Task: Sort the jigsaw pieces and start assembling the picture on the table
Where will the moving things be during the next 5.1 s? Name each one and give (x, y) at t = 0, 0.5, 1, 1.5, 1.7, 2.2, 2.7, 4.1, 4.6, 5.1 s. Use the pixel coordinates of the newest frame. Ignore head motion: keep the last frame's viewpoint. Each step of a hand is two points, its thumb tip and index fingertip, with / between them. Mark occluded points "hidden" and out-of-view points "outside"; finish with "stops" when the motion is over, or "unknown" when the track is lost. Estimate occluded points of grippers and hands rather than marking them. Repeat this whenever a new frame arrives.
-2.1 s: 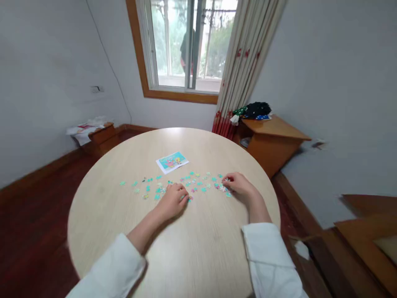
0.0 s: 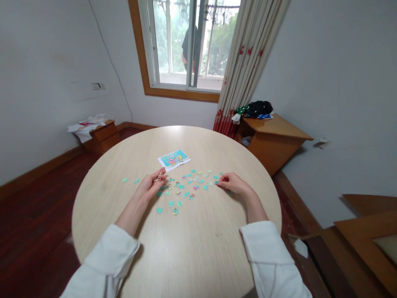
pink jigsaw piece: hidden (161, 172) (169, 176) (171, 177) (175, 177) (172, 175) (181, 174) hidden hidden hidden
black and yellow jigsaw piece: hidden hidden hidden hidden hidden hidden hidden (168, 177) (202, 167) (201, 169)
left hand: (162, 175)/(163, 166) (160, 171)/(159, 169) (169, 176)/(169, 172) (173, 175)/(169, 177) (175, 175)/(170, 176) (172, 170)/(169, 173) (169, 179)/(173, 171) (172, 178)/(175, 177) (166, 170)/(177, 173) (162, 168)/(175, 171)
right hand: (217, 185)/(220, 185) (216, 172)/(216, 170) (216, 170)/(216, 170) (198, 165)/(200, 170) (174, 176)/(177, 181) (170, 175)/(177, 179) (182, 174)/(185, 175) (169, 178)/(170, 179) (203, 166)/(204, 168) (199, 164)/(199, 164)

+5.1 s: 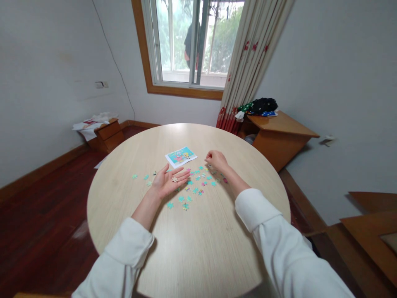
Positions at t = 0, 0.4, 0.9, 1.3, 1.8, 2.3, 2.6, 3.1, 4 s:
multicolored jigsaw piece: (175, 179) (174, 181) (190, 173) (210, 194) stops
left hand: (171, 165)/(183, 168) (170, 165)/(185, 167) (172, 165)/(187, 168) (172, 165)/(185, 167) (172, 166)/(183, 166) (172, 166)/(182, 166) (172, 166)/(181, 167) (171, 166)/(180, 167) (170, 167)/(165, 173)
right hand: (206, 161)/(206, 161) (172, 184)/(173, 185) (190, 173)/(189, 177) (211, 194)/(211, 196) (212, 197)/(212, 192) (240, 185)/(239, 181) (230, 188)/(235, 177) (231, 183)/(230, 182) (234, 174)/(239, 181)

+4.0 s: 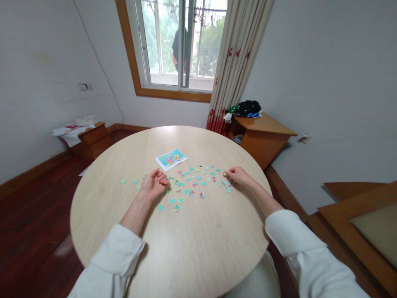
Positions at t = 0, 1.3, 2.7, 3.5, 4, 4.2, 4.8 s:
pale blue patterned jigsaw piece: (225, 174) (227, 183) (215, 194) stops
right hand: (223, 173)/(228, 179) (228, 186)/(228, 185) (223, 184)/(225, 184) (221, 187)/(224, 187) (209, 187)/(211, 191) (210, 188)/(212, 192) (223, 184)/(223, 184)

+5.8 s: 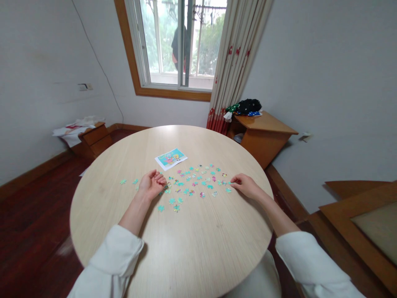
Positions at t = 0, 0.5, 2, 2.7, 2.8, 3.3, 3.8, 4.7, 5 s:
left hand: (158, 171)/(153, 175) (158, 171)/(153, 175) (158, 170)/(152, 175) (150, 168)/(141, 178) (145, 167)/(136, 177) (148, 175)/(139, 183) (165, 203)/(164, 209) (179, 218)/(179, 206) (175, 219)/(176, 208)
right hand: (231, 184)/(231, 184) (232, 183)/(232, 183) (224, 183)/(225, 181) (228, 179)/(227, 180) (228, 178)/(228, 180) (229, 178)/(229, 180) (228, 178)/(228, 180) (204, 211)/(197, 195) (208, 207)/(201, 192)

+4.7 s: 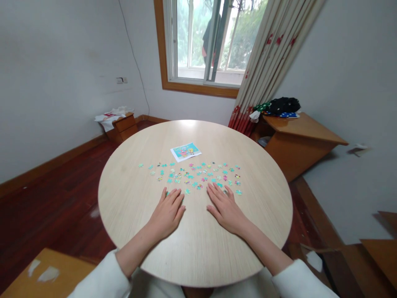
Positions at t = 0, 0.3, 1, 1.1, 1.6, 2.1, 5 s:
left hand: (183, 206)/(185, 196) (180, 207)/(183, 197) (164, 235)/(167, 211) (160, 235)/(162, 211) (136, 226)/(134, 205) (130, 195)/(120, 186) unknown
right hand: (208, 206)/(204, 189) (213, 204)/(209, 187) (217, 245)/(214, 219) (222, 244)/(221, 219) (252, 229)/(254, 208) (260, 204)/(266, 193) (210, 157)/(214, 156)

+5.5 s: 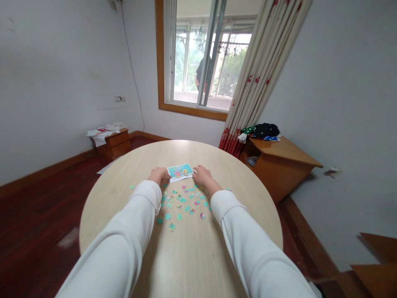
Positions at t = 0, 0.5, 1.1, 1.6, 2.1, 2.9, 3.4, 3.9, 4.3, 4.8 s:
puzzle reference picture card: (180, 172) (183, 165) stops
right hand: (193, 175)/(194, 171) (187, 174)/(191, 168) (185, 171)/(190, 166) (187, 171)/(195, 164) (197, 168)/(203, 165) (227, 170)/(227, 171) (234, 185)/(236, 181) (231, 194)/(229, 189) (233, 191)/(230, 190) (232, 191)/(230, 191)

